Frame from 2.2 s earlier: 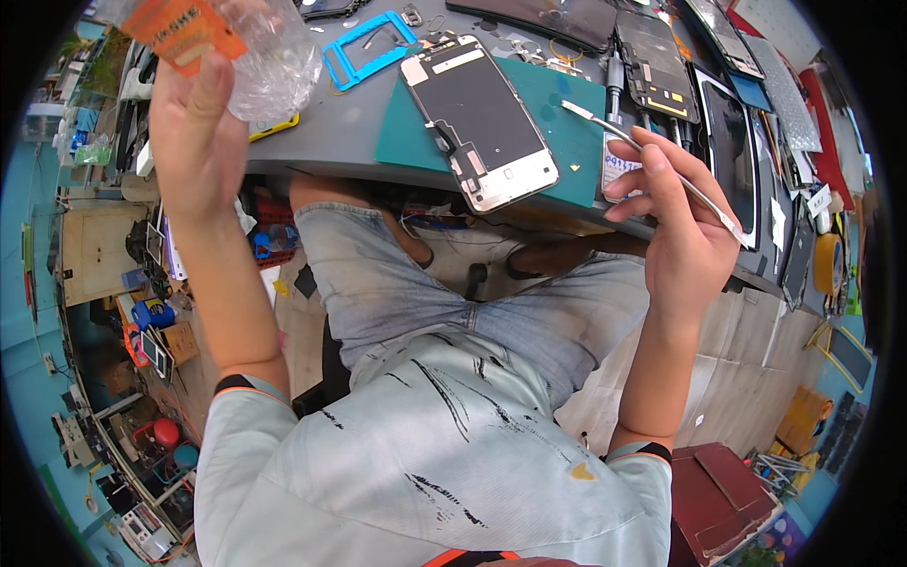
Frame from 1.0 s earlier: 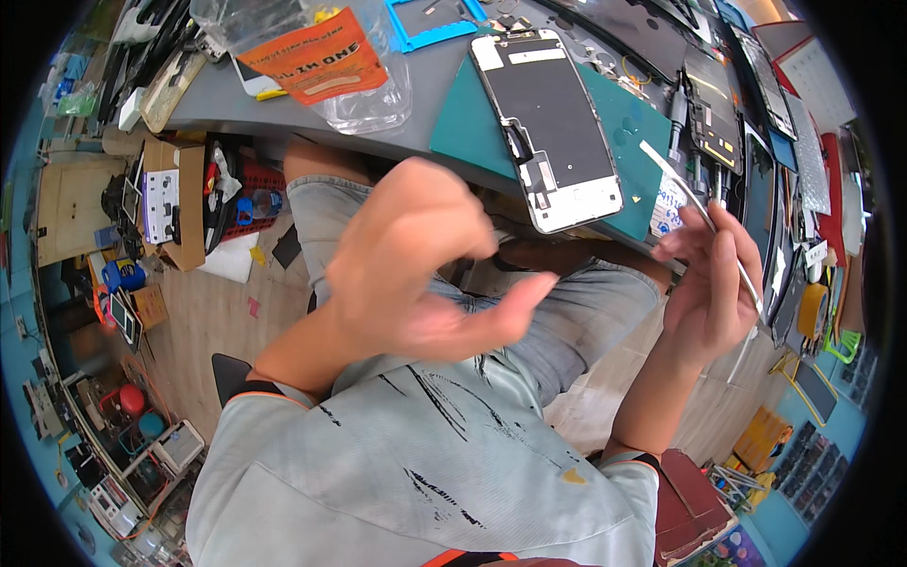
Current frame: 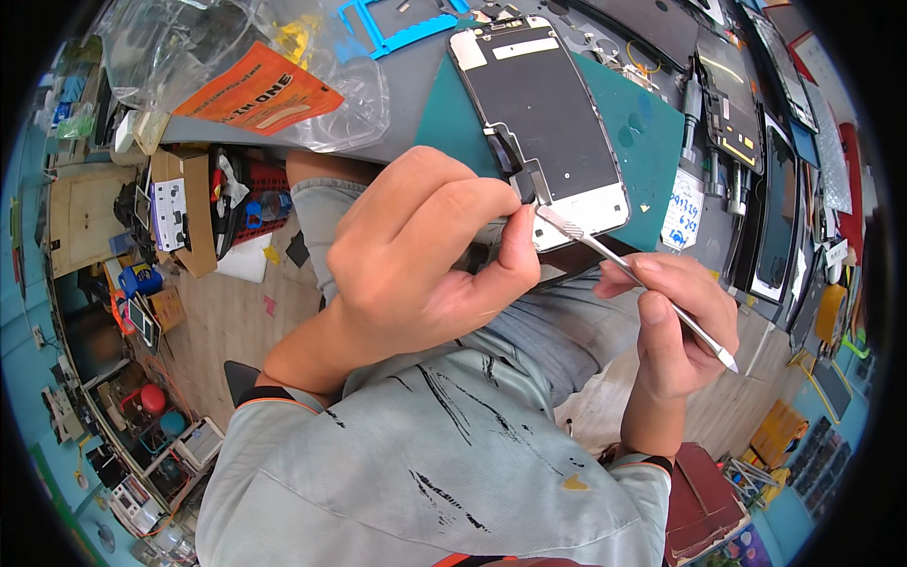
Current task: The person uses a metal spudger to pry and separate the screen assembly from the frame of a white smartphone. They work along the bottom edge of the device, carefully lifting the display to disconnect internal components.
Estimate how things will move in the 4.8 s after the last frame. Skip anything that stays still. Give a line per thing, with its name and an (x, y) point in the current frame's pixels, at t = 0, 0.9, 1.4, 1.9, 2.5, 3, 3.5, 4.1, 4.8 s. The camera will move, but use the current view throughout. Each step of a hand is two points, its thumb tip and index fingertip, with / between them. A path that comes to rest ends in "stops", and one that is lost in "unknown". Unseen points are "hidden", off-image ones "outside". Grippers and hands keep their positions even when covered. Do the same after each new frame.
left hand: (497, 204)/(507, 197) (508, 215)/(504, 203) (529, 226)/(518, 204) (523, 221)/(522, 208) (522, 218)/(523, 212) (521, 218)/(523, 212) (521, 221)/(521, 211) (528, 230)/(528, 213) (528, 231)/(533, 216)
right hand: (633, 298)/(631, 260) (620, 288)/(615, 251) (617, 289)/(614, 253) (604, 298)/(610, 261) (598, 302)/(606, 264) (597, 303)/(606, 265) (607, 301)/(613, 262) (606, 300)/(609, 260) (600, 297)/(607, 259)

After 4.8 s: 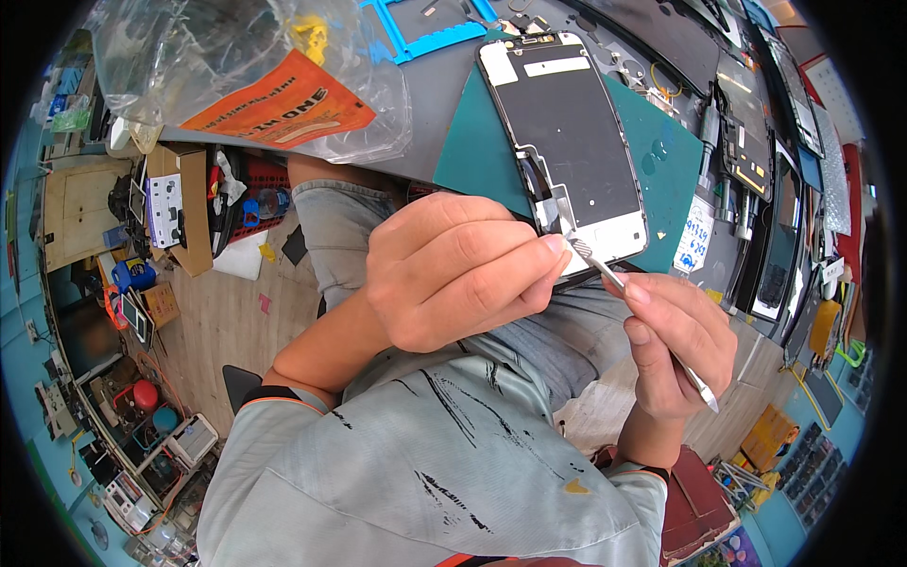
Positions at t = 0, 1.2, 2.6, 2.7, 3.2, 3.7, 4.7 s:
right hand: (611, 317)/(622, 283) (597, 333)/(601, 302) (609, 329)/(623, 288) (610, 327)/(623, 285) (620, 317)/(628, 275) (611, 330)/(626, 286) (611, 326)/(623, 281)

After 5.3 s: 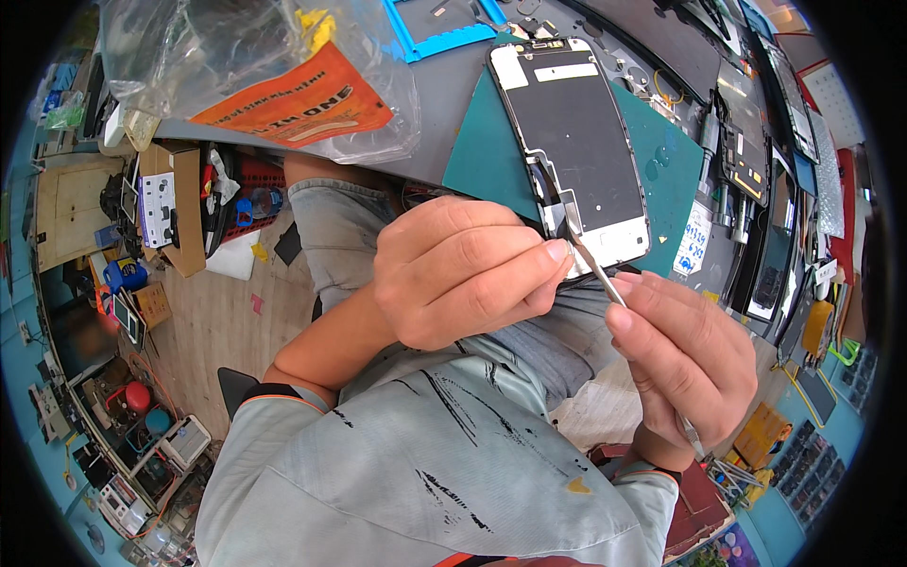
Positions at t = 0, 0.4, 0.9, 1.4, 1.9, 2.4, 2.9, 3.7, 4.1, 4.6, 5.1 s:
metal spudger: (632, 323) (628, 325) (663, 328) (712, 267) (707, 259) (640, 301) (633, 303) (631, 300) (631, 301) (629, 311) (626, 314)
left hand: (548, 254)/(559, 246) (546, 254)/(556, 246) (542, 247)/(555, 243) (535, 241)/(559, 236) (518, 237)/(558, 240) (514, 238)/(547, 237) (537, 256)/(546, 240) (548, 255)/(557, 244) (559, 255)/(559, 242) (548, 251)/(551, 242) (551, 253)/(550, 245)
right hand: (617, 341)/(613, 303) (607, 351)/(605, 307) (632, 355)/(652, 312) (697, 281)/(705, 235) (686, 263)/(700, 225) (630, 337)/(637, 300) (612, 334)/(624, 293) (615, 332)/(621, 287) (614, 334)/(622, 292) (614, 344)/(612, 305) (609, 348)/(611, 311)

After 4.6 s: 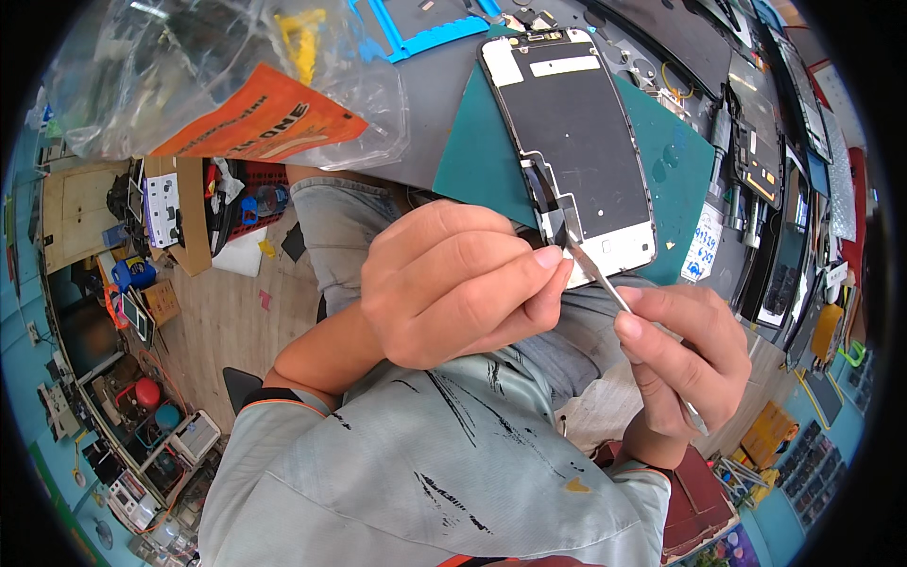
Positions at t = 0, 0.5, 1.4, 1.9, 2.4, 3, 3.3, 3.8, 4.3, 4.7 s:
right hand: (617, 351)/(614, 315) (611, 357)/(613, 320) (626, 343)/(626, 308) (625, 339)/(625, 300) (622, 351)/(621, 306) (620, 357)/(607, 320) (623, 346)/(618, 311) (616, 345)/(623, 307) (613, 338)/(621, 304) (609, 333)/(616, 304)

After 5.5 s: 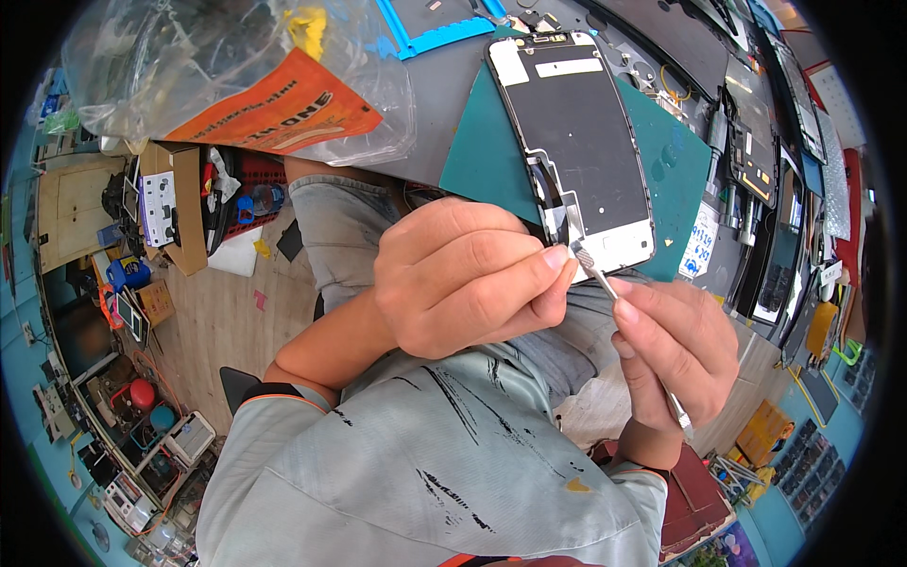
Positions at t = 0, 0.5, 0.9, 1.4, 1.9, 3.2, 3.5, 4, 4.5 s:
metal spudger: (628, 315) (623, 326) (631, 331) (635, 334) (719, 290) (633, 316) (629, 314) (629, 313) (617, 325)
right hand: (606, 329)/(614, 299) (599, 338)/(613, 304) (600, 342)/(618, 303) (605, 343)/(622, 299) (693, 289)/(710, 252) (621, 346)/(628, 309) (612, 344)/(619, 305) (612, 339)/(618, 301) (603, 349)/(605, 312)

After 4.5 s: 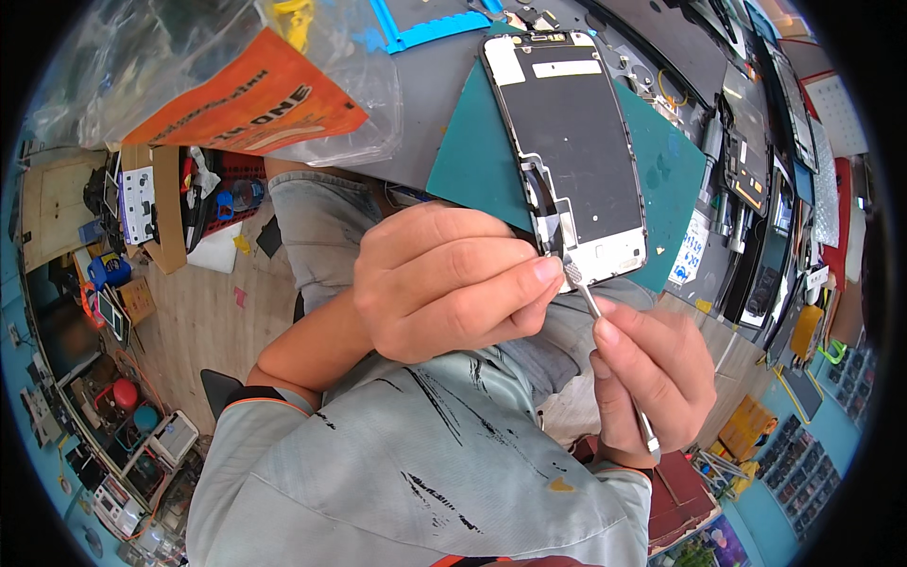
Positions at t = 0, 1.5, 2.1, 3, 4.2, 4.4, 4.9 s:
metal spudger: (605, 332) (562, 374) (558, 391) (565, 387) (589, 376) (589, 376) (595, 352)
left hand: (540, 265)/(550, 264) (534, 258)/(532, 253) (520, 269)/(533, 245) (519, 266)/(534, 245) (545, 263)/(538, 248) (545, 256)/(539, 243) (536, 239)/(535, 239)
right hand: (590, 354)/(594, 320) (558, 368)/(558, 327) (549, 367)/(559, 323) (564, 357)/(558, 321) (570, 355)/(568, 330) (578, 355)/(571, 327) (576, 346)/(584, 320)

